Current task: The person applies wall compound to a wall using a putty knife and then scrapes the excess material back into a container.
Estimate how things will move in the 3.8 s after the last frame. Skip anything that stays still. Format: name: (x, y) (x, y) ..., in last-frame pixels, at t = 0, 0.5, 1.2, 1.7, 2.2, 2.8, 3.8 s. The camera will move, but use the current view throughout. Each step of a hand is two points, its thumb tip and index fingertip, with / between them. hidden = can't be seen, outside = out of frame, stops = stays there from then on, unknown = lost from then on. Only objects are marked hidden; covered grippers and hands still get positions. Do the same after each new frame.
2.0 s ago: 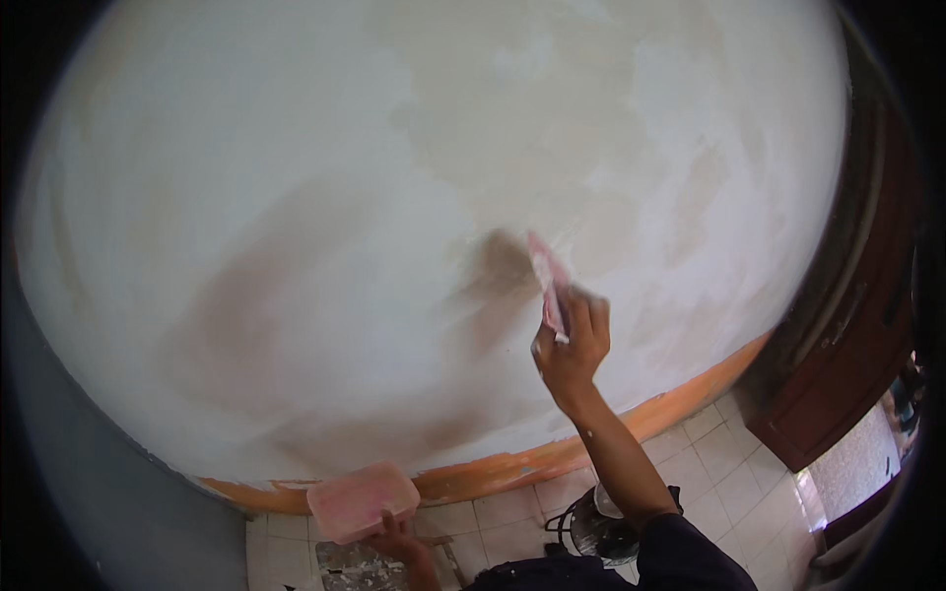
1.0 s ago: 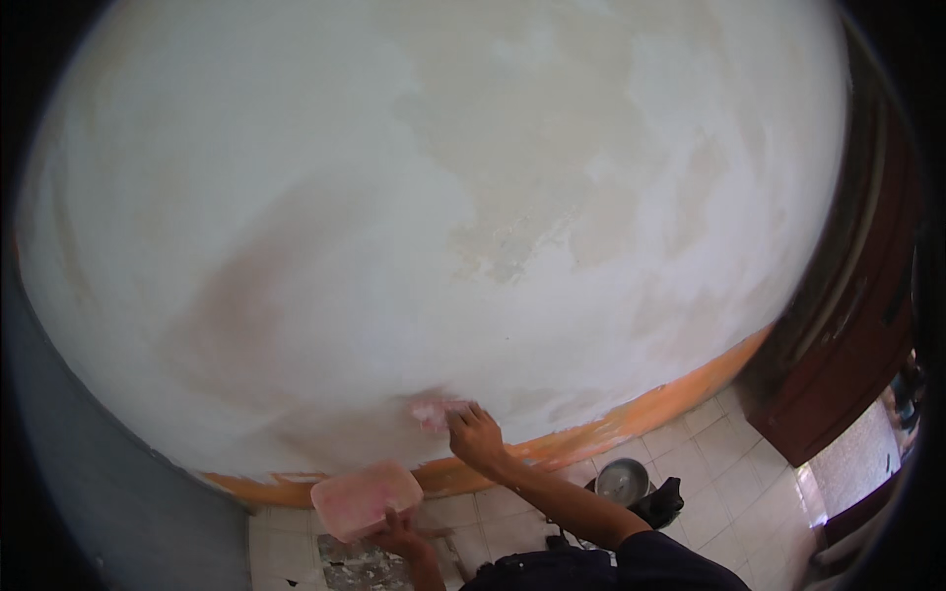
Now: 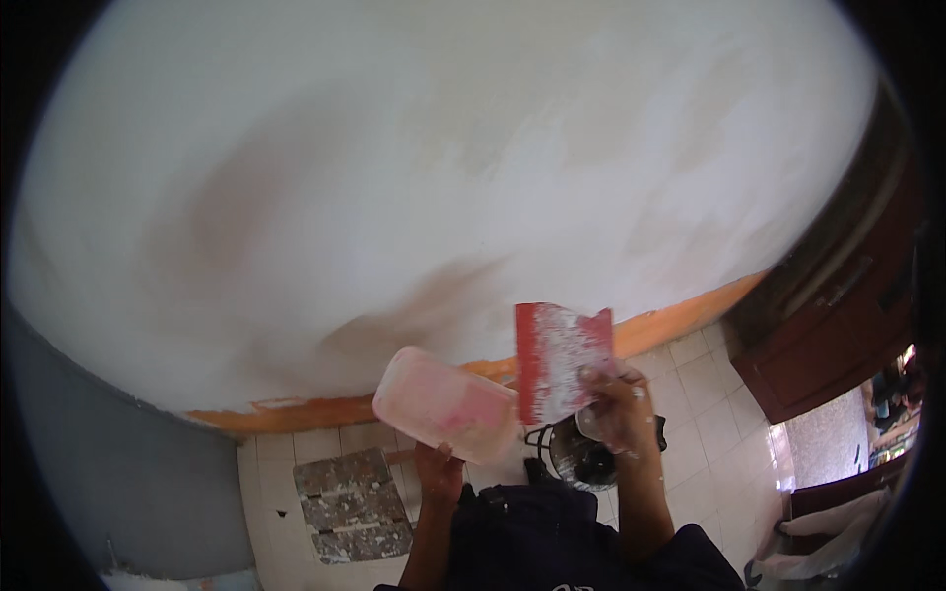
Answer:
red putty knife: (563, 361) (565, 406) (529, 425) (513, 428) (548, 409) (507, 434) (515, 428)
pink plastic container: (446, 405) (507, 408) (515, 410) (511, 423) (512, 431) (510, 418) (516, 420)
left hand: (448, 445)/(435, 416) (499, 446)/(490, 412) (512, 455)/(490, 418) (504, 469)/(480, 426) (501, 466)/(490, 435) stops
right hand: (593, 373)/(586, 366) (589, 427)/(593, 411) (552, 441)/(552, 416) (530, 440)/(530, 422) (561, 423)/(568, 414) (522, 452)/(523, 434) (528, 447)/(534, 442)

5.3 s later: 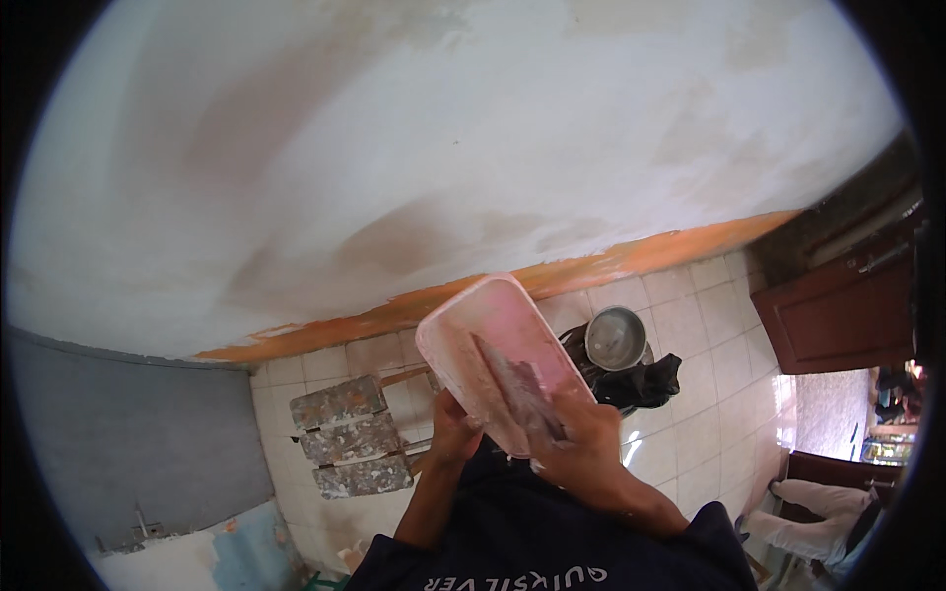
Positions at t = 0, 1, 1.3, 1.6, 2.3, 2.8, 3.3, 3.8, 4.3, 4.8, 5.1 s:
red putty knife: (519, 390) (491, 406) (519, 383) (512, 389) (490, 397) (530, 374) (554, 348) (528, 351) (537, 349) (547, 344) (545, 342)
pink plastic container: (503, 362) (505, 358) (502, 358) (503, 356) (505, 362) (515, 365) (529, 361) (513, 361) (524, 360) (535, 354) (534, 354)
left hand: (480, 414)/(486, 371) (478, 421)/(482, 366) (482, 415)/(480, 365) (484, 413)/(480, 364) (486, 417)/(483, 369) (496, 419)/(493, 371) (504, 387)/(510, 363) (495, 380)/(495, 365) (506, 377)/(506, 367) (518, 372)/(515, 362) (520, 373)/(516, 359)
right hand: (533, 418)/(538, 411) (507, 434)/(518, 428) (531, 414)/(538, 400) (510, 421)/(520, 414) (506, 422)/(515, 420) (542, 410)/(549, 383) (612, 380)/(621, 372) (608, 337)/(618, 333) (616, 351)/(620, 349) (622, 357)/(623, 356) (627, 358)/(628, 357)

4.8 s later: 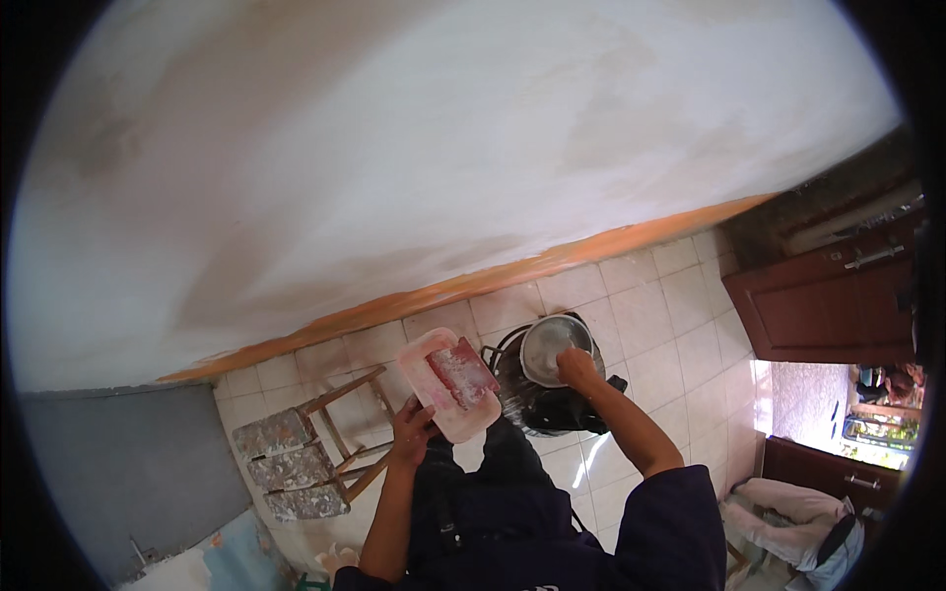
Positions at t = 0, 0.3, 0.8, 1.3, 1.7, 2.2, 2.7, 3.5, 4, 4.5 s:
red putty knife: (463, 374) (460, 371) (473, 348) (498, 346) (509, 350) (516, 354) (521, 358) (501, 378) (475, 385) (407, 420)
pink plastic container: (449, 386) (449, 385) (464, 363) (488, 363) (498, 367) (506, 370) (512, 372) (482, 392) (457, 404) (410, 414)
translucent plastic cup: (553, 353) (553, 352) (562, 365) (555, 381) (564, 378) (568, 380) (576, 382) (558, 355) (555, 355) hidden
left hand: (429, 409)/(430, 392) (432, 409)/(430, 390) (450, 391)/(445, 370) (470, 394)/(465, 364) (481, 396)/(477, 367) (485, 398)/(481, 366) (487, 400)/(489, 371) (450, 424)/(474, 398) (438, 443)/(446, 407) (398, 462)/(394, 416)
right hand: (563, 370)/(564, 368) (568, 372)/(569, 371) (571, 400)/(580, 386) (558, 420)/(564, 407) (560, 418)/(564, 408) (561, 420)/(567, 406) (565, 418)/(572, 410) (561, 361)/(575, 357) (562, 366)/(572, 360) (441, 441)/(453, 422)

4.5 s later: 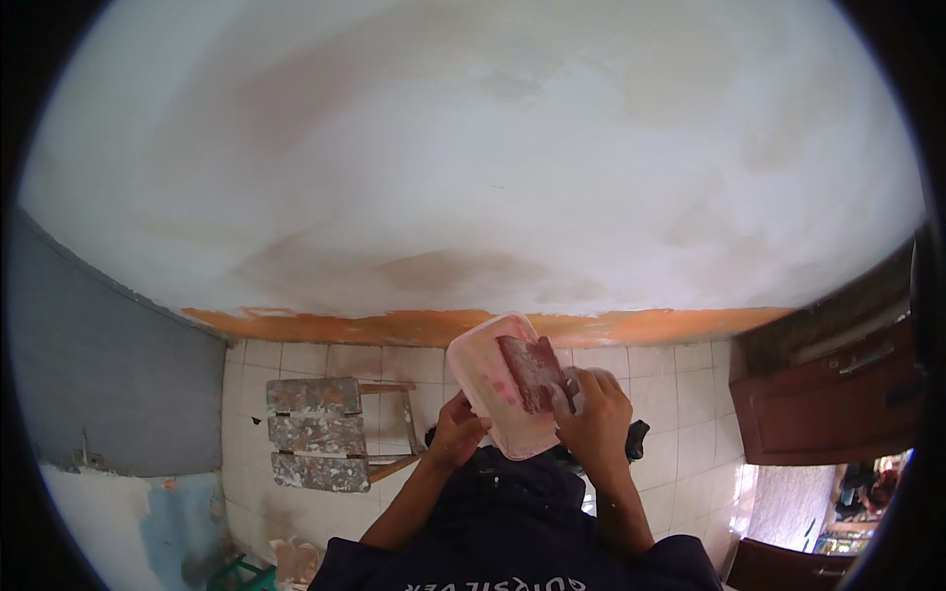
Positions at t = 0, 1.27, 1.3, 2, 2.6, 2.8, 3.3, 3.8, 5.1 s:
red putty knife: (534, 372) (483, 389) (484, 392) (470, 398) (467, 414) (476, 387) (475, 402) (490, 392) (465, 410)
pink plastic container: (510, 386) (466, 386) (467, 387) (473, 383) (478, 379) (475, 383) (478, 382) (474, 384) (472, 390)
left hand: (487, 424)/(490, 387) (443, 427)/(449, 389) (444, 428)/(450, 388) (446, 421)/(457, 387) (449, 416)/(455, 384) (449, 419)/(459, 386) (446, 416)/(461, 390) (443, 416)/(457, 385) (443, 429)/(457, 399)
right hand: (556, 392)/(569, 379) (514, 419)/(514, 396) (517, 418)/(516, 394) (498, 421)/(492, 395) (491, 436)/(488, 415) (498, 415)/(499, 390) (498, 426)/(501, 404) (507, 425)/(507, 404) (482, 445)/(483, 418)

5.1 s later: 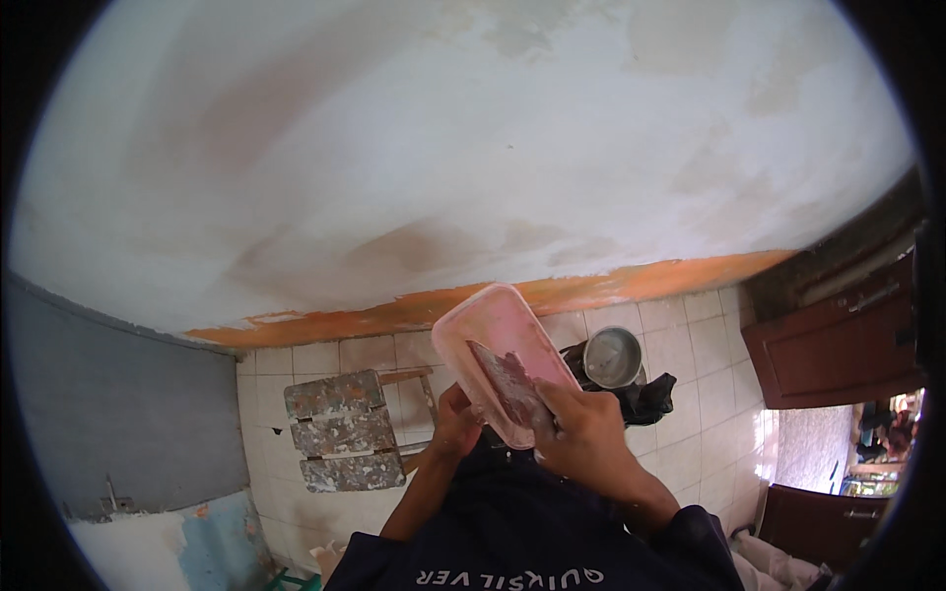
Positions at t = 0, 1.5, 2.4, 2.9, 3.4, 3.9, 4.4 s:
red putty knife: (507, 384) (532, 376) (525, 365) (505, 374) (502, 372) (562, 319) (555, 329)
pink plastic container: (504, 363) (506, 362) (511, 351) (516, 350) (512, 351) stops
left hand: (481, 408)/(489, 375) (483, 406)/(488, 373) (487, 396)/(489, 361) (483, 391)/(488, 360) (491, 397)/(489, 359) (505, 376)/(479, 350) (504, 387)/(474, 348)
right hand: (530, 418)/(527, 389) (552, 405)/(551, 383) (551, 397)/(551, 375) (538, 401)/(535, 378) (532, 396)/(526, 371) (593, 349)/(594, 326) (584, 364)/(582, 340)

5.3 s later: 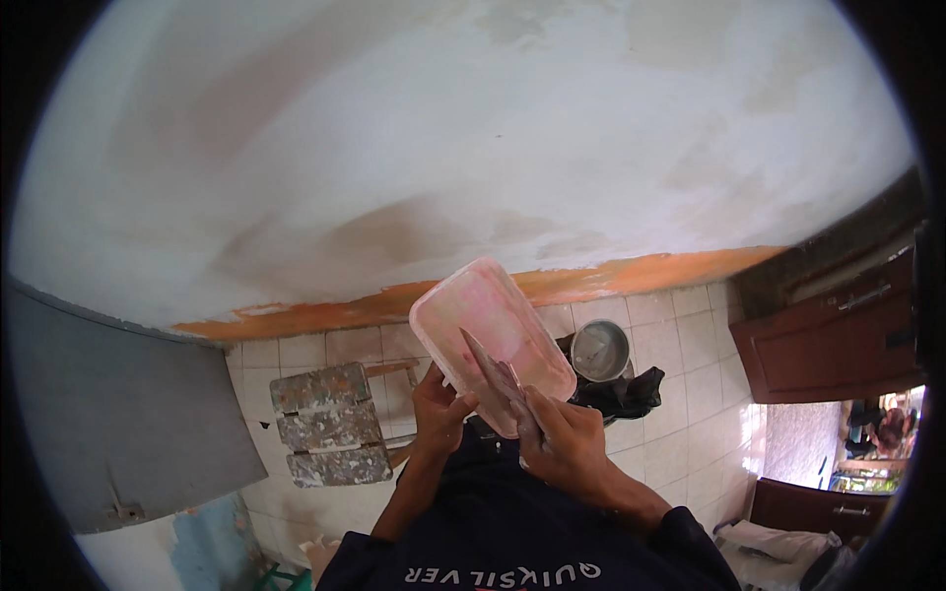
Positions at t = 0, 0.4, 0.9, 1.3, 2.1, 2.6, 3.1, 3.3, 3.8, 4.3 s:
red putty knife: (498, 380) (523, 351) (524, 372) (500, 391) (506, 382) (504, 383) (493, 383) (494, 384) (495, 387) (504, 378)
pink plastic container: (491, 346) (489, 356) (504, 364) (506, 366) (502, 365) (499, 363) (495, 360) (494, 360) (496, 361) (484, 360)
left hand: (474, 397)/(461, 350) (468, 394)/(473, 362) (479, 398)/(489, 372) (476, 402)/(485, 369) (477, 402)/(484, 368) (473, 403)/(482, 370) (468, 401)/(476, 367) stops
right hand: (528, 421)/(527, 390) (550, 393)/(555, 364) (542, 398)/(545, 376) (526, 413)/(526, 389) (527, 403)/(532, 382) (528, 409)/(532, 385) (516, 414)/(518, 386) (519, 418)/(522, 386) (516, 412)/(520, 385) (526, 404)/(528, 380)

